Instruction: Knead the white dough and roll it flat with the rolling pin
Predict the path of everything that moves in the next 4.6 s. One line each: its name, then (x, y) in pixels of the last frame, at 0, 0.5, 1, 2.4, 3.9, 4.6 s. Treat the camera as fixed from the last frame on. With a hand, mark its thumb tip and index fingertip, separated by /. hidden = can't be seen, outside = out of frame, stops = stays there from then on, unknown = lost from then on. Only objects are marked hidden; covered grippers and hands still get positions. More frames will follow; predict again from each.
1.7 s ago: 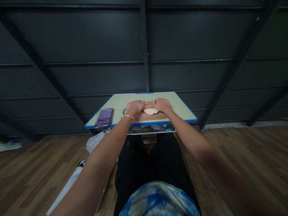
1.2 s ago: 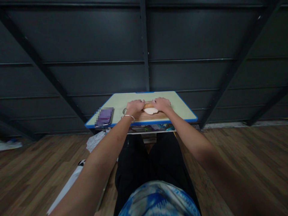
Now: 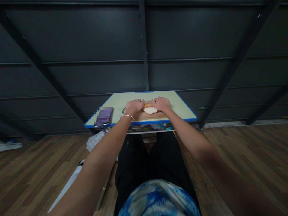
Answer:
left hand: (143, 100)/(140, 105) (143, 100)/(140, 105) (143, 100)/(140, 105) (143, 100)/(141, 104) (142, 101)/(141, 98) (142, 101)/(141, 100)

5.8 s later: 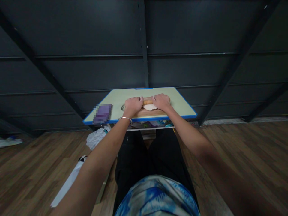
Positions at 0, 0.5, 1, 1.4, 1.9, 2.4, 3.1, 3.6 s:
left hand: (142, 97)/(138, 103) (142, 97)/(141, 94) (142, 96)/(140, 94) (144, 94)/(140, 95) stops

